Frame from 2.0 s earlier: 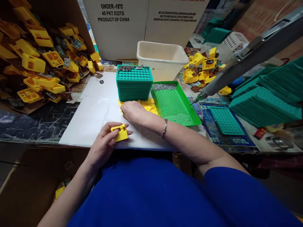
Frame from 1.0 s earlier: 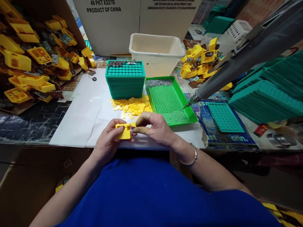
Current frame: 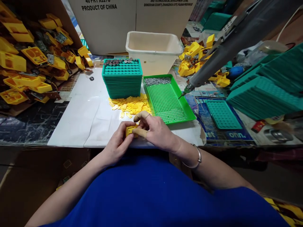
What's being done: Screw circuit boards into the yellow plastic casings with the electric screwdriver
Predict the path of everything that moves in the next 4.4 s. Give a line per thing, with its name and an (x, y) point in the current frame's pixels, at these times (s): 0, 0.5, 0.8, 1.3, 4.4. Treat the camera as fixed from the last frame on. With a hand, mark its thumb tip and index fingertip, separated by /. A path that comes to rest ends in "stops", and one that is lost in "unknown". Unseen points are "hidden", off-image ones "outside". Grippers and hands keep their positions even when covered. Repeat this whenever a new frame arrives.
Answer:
grey electric screwdriver: (234, 43) (234, 43) (234, 43) (234, 43) (203, 62)
yellow plastic casing: (131, 131) (133, 131) (133, 130) (136, 130) (64, 171)
left hand: (135, 134)/(136, 127) (136, 134)/(136, 126) (137, 134)/(137, 126) (141, 131)/(138, 125) (68, 160)/(71, 154)
right hand: (132, 129)/(133, 123) (131, 130)/(133, 126) (130, 129)/(135, 126) (225, 92)/(225, 70) (156, 87)/(163, 86)

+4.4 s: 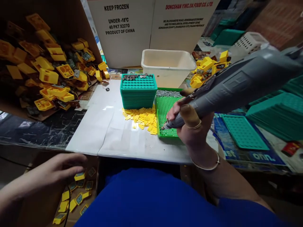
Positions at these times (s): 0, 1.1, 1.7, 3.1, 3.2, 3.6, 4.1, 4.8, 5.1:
grey electric screwdriver: (232, 88) (243, 92) stops
yellow plastic casing: (106, 75) (94, 129) (84, 136) (139, 142) (138, 139) (136, 144) (138, 142) (138, 140) (141, 143)
small circuit board: hidden (114, 127) (113, 124) (141, 131) (140, 128) hidden hidden hidden (138, 142)
small round black buzzer: (107, 89) (106, 116) (113, 112) (139, 143) (137, 140) (137, 140) (136, 140) hidden hidden
left hand: (84, 165)/(86, 159) (98, 142)/(99, 136) (97, 139)/(104, 129) (143, 148)/(139, 134) (142, 145)/(137, 132) (133, 145)/(136, 133) (140, 143)/(135, 132) (140, 140)/(139, 132) (137, 140)/(142, 133)
right hand: (178, 105)/(183, 103) (139, 129)/(134, 124) (113, 113)/(115, 112) (139, 143)/(140, 142) (138, 140)/(138, 141) (144, 142)/(135, 134) (147, 145)/(141, 144) (143, 146)/(137, 145) (142, 141)/(139, 140)

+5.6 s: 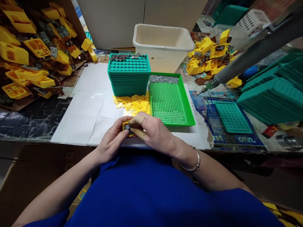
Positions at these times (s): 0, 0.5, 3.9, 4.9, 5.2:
grey electric screwdriver: (253, 54) (267, 22) (262, 40) stops
yellow plastic casing: (129, 129) (141, 131) (123, 127) (123, 129) (124, 129)
small circuit board: (128, 128) (140, 131) hidden hidden hidden
left hand: (130, 131)/(133, 121) (142, 131)/(145, 123) (124, 121)/(127, 120) (119, 124)/(126, 121) (119, 124)/(126, 122)
right hand: (130, 127)/(128, 127) (243, 42)/(246, 31) (129, 74)/(123, 70) (119, 60)/(118, 62) (120, 61)/(118, 64)

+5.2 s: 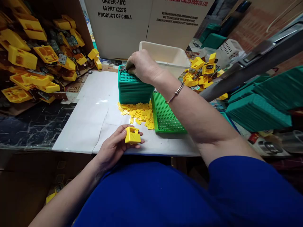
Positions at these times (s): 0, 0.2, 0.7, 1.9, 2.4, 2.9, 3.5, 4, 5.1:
grey electric screwdriver: (251, 68) (251, 68) (251, 68) (251, 68) (251, 68) (251, 68) (251, 68) (251, 68) (263, 58)
yellow plastic casing: (133, 136) (133, 137) (128, 138) (130, 128) (130, 133) (122, 141) (128, 138) (138, 136) (153, 140)
small yellow cover plate: hidden hidden hidden hidden hidden (120, 107) (136, 132) (143, 131) (153, 135)
left hand: (128, 130)/(134, 128) (128, 131)/(134, 128) (127, 134)/(131, 129) (141, 137)/(128, 120) (138, 141)/(131, 126) (124, 137)/(125, 133) (130, 135)/(131, 130) (141, 134)/(142, 128) (161, 137)/(156, 136)
right hand: (129, 72)/(127, 74) (129, 71)/(127, 73) (127, 67)/(126, 71) (132, 128)/(131, 129) (132, 132)/(134, 134) (124, 114)/(123, 117) (136, 133)/(136, 128) (148, 134)/(146, 133) (230, 82)/(270, 54)

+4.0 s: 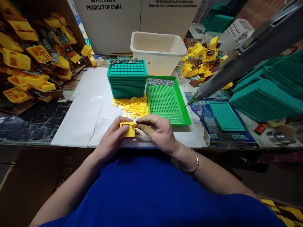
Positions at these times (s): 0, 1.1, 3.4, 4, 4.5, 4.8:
grey electric screwdriver: (246, 58) (258, 33) hidden (199, 74) (208, 72) (210, 71)
yellow plastic casing: (127, 130) (142, 133) (128, 137) hidden hidden hidden
yellow plastic casing: hidden hidden hidden hidden (81, 86) (80, 123)
yellow plastic casing: hidden hidden hidden hidden (87, 84) (96, 120)
small yellow cover plate: (132, 124) (143, 128) hidden hidden hidden hidden
small round black buzzer: hidden hidden hidden hidden (89, 75) (89, 103)
left hand: (130, 127)/(132, 122) (150, 129)/(147, 129) (132, 135)/(134, 134) (93, 45)/(85, 50) (85, 90)/(88, 84) (89, 135)/(99, 126)
right hand: (137, 127)/(135, 126) (219, 66)/(263, 26) unknown

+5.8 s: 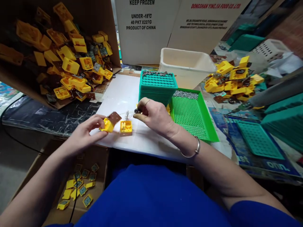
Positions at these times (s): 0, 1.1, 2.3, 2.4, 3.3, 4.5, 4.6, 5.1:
yellow plastic casing: (107, 125) (136, 141) (161, 141) (162, 139) (154, 141) (164, 134) (164, 134) (158, 135)
small circuit board: hidden hidden hidden hidden (171, 138) (167, 146) (166, 146) (161, 150)
small round black buzzer: (137, 111) (156, 134) (165, 144) (165, 143) hidden (168, 137) (168, 137) (162, 138)
left hand: (107, 131)/(103, 130) (141, 144)/(133, 145) (168, 151)/(164, 136) (170, 150)/(165, 134) (163, 145)/(159, 134) (168, 140)/(167, 127) (167, 138)/(167, 128) (162, 136)/(162, 128)
right hand: (135, 115)/(138, 111) (154, 136)/(153, 130) (164, 145)/(165, 145) (165, 143)/(166, 143) (174, 141)/(168, 137) (167, 149)/(170, 148) (169, 150)/(166, 149) (168, 155)/(163, 151)

